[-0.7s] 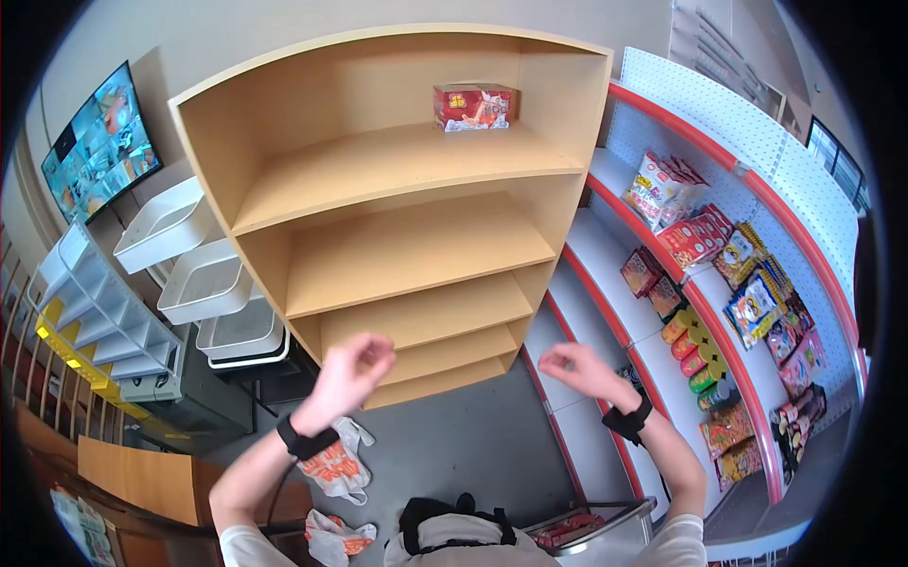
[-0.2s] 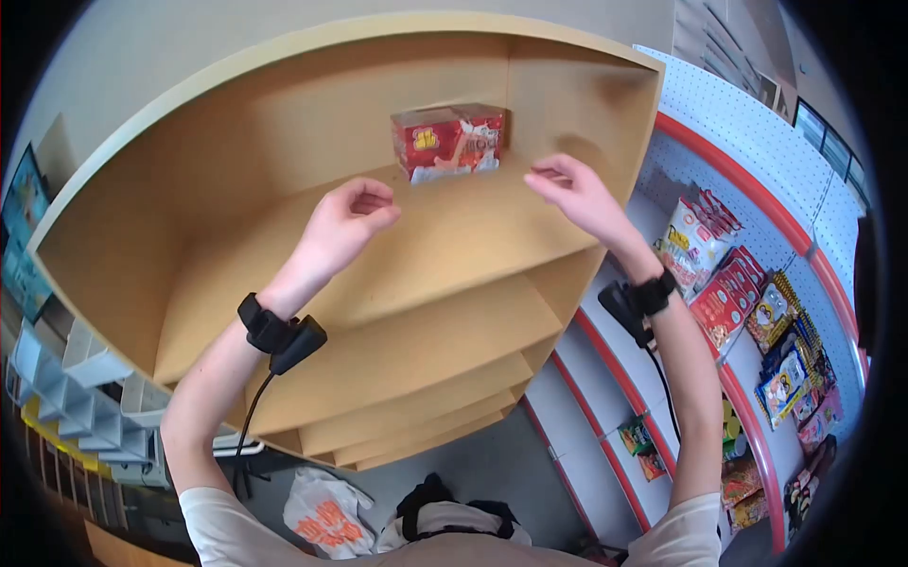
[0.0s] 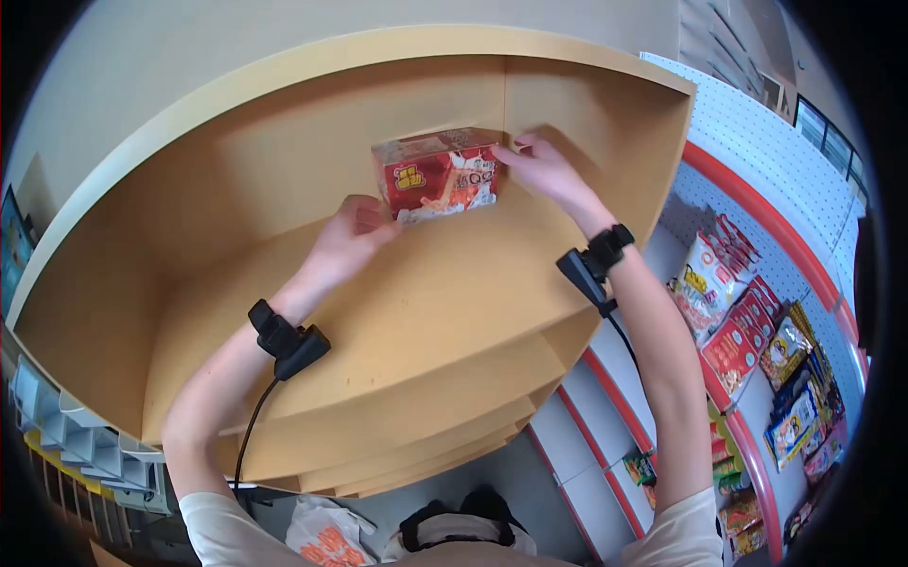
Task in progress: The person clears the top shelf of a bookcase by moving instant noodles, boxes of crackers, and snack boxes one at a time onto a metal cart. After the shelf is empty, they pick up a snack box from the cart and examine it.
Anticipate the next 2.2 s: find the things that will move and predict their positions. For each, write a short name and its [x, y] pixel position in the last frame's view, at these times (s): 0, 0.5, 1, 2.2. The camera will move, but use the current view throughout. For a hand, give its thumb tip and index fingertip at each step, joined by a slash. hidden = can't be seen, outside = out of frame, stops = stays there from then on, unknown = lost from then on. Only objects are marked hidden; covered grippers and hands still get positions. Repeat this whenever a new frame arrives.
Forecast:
red snack box: [438, 176] [440, 175] [441, 173] [483, 566]
left hand: [394, 227]/[378, 206] [395, 156]/[386, 175] [392, 149]/[400, 163] outside/[400, 560]
right hand: [492, 150]/[515, 144] [469, 129]/[474, 146] [469, 127]/[462, 143] outside/[603, 535]

